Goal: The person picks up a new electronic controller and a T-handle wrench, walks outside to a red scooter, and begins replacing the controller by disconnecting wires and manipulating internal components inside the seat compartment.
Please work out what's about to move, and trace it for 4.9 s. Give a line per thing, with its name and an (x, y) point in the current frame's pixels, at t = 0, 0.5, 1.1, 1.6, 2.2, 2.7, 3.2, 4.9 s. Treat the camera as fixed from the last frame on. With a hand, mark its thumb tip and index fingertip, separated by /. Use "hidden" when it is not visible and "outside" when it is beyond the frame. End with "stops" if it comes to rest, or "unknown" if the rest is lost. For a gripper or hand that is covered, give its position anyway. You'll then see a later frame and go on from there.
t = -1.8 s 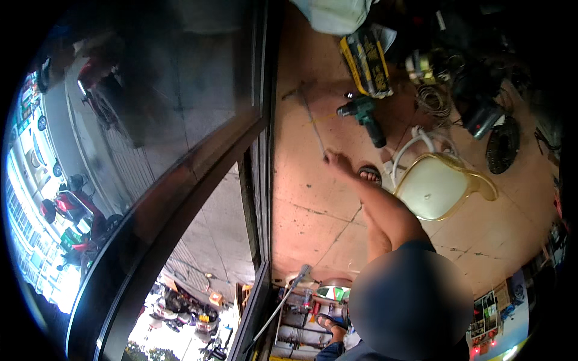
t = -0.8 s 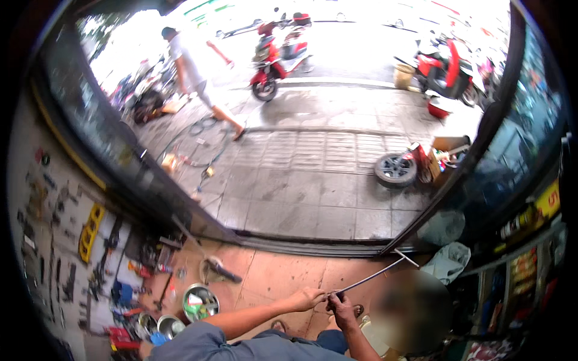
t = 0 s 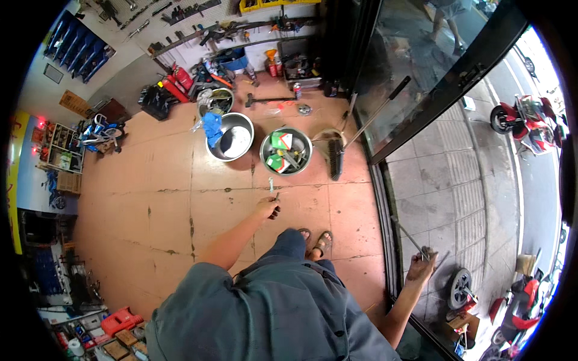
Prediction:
T-handle wrench: (413, 241) (357, 222) hidden hidden hidden (284, 154) hidden (280, 168)
small metal wrench bit: (276, 196) (279, 174) hidden hidden hidden hidden hidden hidden
left hand: (279, 199)/(280, 202) (281, 180)/(283, 179) (254, 140)/(257, 142) (197, 50)/(200, 52) outside (250, 45)/(251, 48) (240, 60)/(240, 63) (299, 28)/(296, 26)
right hand: (436, 252)/(429, 248) (383, 217)/(374, 219) (336, 202)/(340, 203) (338, 175)/(339, 179) (318, 173)/(316, 175) (285, 162)/(288, 165) (297, 189)/(297, 189) (279, 176)/(280, 178)

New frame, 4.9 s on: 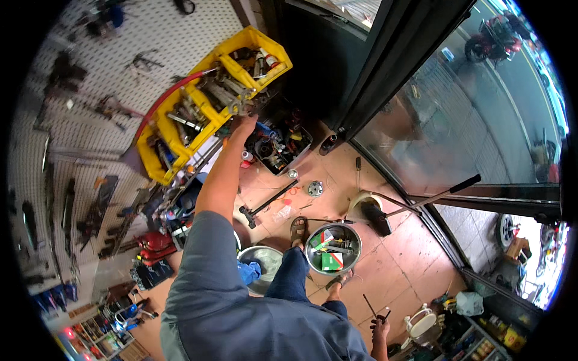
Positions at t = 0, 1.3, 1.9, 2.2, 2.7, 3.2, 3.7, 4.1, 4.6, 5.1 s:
T-handle wrench: (370, 307) (356, 268) (377, 300) (359, 298) (342, 289) (362, 310) (368, 279) (380, 296) (379, 293) (374, 312)
metal socket: hidden (298, 233) (330, 271) (314, 274) (303, 262) (368, 307) hidden hidden hidden hidden
left hand: (254, 115)/(245, 110) (293, 227)/(304, 226) (319, 265)/(331, 266) (300, 263)/(312, 267) (288, 250)/(304, 245) (373, 313)/(376, 310) (308, 194)/(310, 194) (274, 145)/(268, 146) (270, 144)/(270, 146) (263, 134)/(265, 133)
right hand: (380, 319)/(379, 316) (402, 284)/(394, 280) (414, 307)/(407, 305) (396, 305)/(391, 304) (378, 300)/(373, 300) (363, 301)/(360, 294) (350, 275)/(346, 279) (354, 281)/(346, 283) (354, 284)/(345, 288) (365, 301)/(355, 304)

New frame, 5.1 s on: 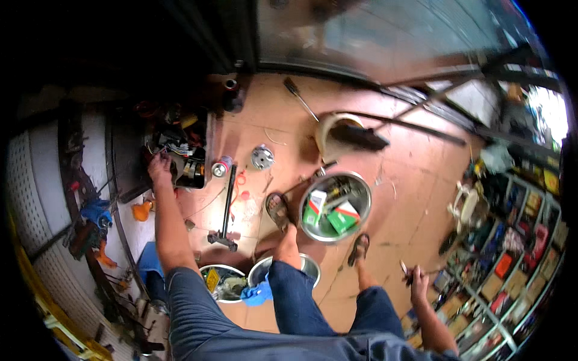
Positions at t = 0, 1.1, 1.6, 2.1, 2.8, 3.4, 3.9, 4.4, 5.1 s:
T-handle wrench: (432, 273) (449, 258) (495, 217) (551, 106) hidden hidden hidden hidden hidden
silver controller with colored wires: (172, 144) (432, 293) (527, 249) hidden hidden hidden hidden hidden hidden
left hand: (153, 152)/(156, 148) (427, 316)/(430, 309) (535, 250)/(538, 245) unknown
right hand: (416, 264)/(405, 272) (431, 280)/(422, 285) (477, 243)/(472, 243) (550, 140)/(544, 125) unknown

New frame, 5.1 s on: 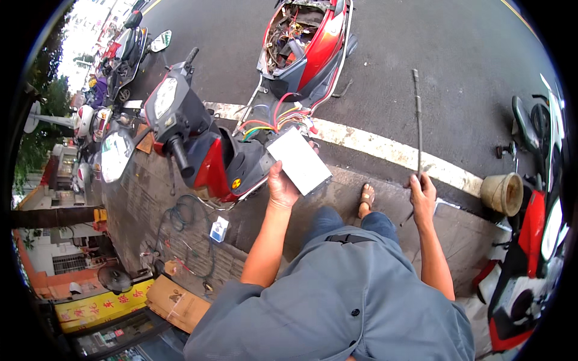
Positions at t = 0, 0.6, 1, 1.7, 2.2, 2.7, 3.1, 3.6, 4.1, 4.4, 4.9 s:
T-handle wrench: (419, 135) (380, 31) (381, 21) (427, 19) (432, 25) (436, 30) (428, 25) (419, 24) (378, 24) (349, 21) (320, 1)
silver controller with colored wires: (299, 161) (322, 66) (332, 57) (357, 51) (363, 52) (363, 55) (358, 55) (349, 62) (354, 101) (362, 103) (344, 91)
left hand: (279, 161)/(300, 139) (323, 49)/(329, 52) (333, 41)/(334, 48) (358, 36)/(354, 43) (366, 37)/(362, 46) (367, 39)/(362, 48) (361, 40)/(356, 49) (349, 47)/(347, 55) (347, 92)/(347, 94) (350, 101)/(356, 101) (329, 94)/(337, 92)
right hand: (413, 178)/(410, 182) (370, 65)/(376, 80) (375, 43)/(382, 56) (423, 41)/(428, 52) (428, 46)/(433, 58) (433, 51)/(437, 62) (426, 46)/(431, 58) (419, 47)/(424, 57) (389, 43)/(398, 52) (362, 35)/(374, 41) (332, 16)/(341, 23)

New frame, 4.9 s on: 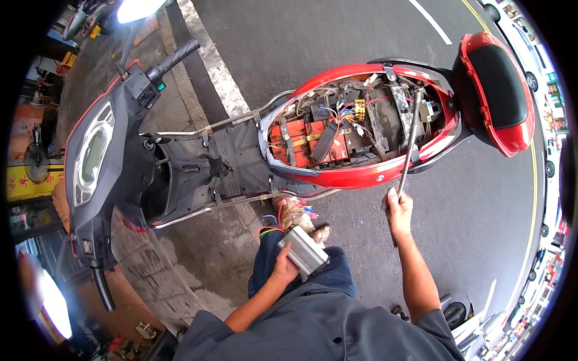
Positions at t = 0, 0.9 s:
T-handle wrench: (409, 149) (442, 157)
silver controller with colored wires: (304, 252) (238, 169)
left hand: (288, 243)/(301, 239) (228, 154)/(230, 156)
right hand: (390, 191)/(387, 206) (426, 157)/(422, 163)

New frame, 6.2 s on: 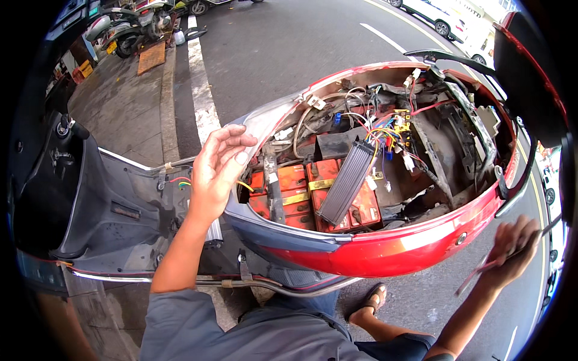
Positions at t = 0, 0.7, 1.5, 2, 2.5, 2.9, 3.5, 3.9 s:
T-handle wrench: (546, 228) (437, 225) (448, 178) (461, 190) (463, 194) (461, 197) (456, 197) (461, 198)
blue wire connector: (337, 118) (337, 118) (337, 118) (359, 104) (344, 98) (349, 100) (337, 128) (337, 128)
left hand: (240, 155)/(239, 130) (422, 152)/(409, 121) (424, 51)/(417, 51) (360, 113)/(355, 114) (338, 109)/(341, 106) (341, 102)/(340, 94) (334, 108)/(336, 114) (357, 90)/(353, 87)
right hand: (535, 225)/(518, 240) (439, 282)/(421, 296) (493, 264)/(481, 263) (498, 277)/(484, 272) (498, 283)/(488, 277) (499, 283)/(485, 282) stops

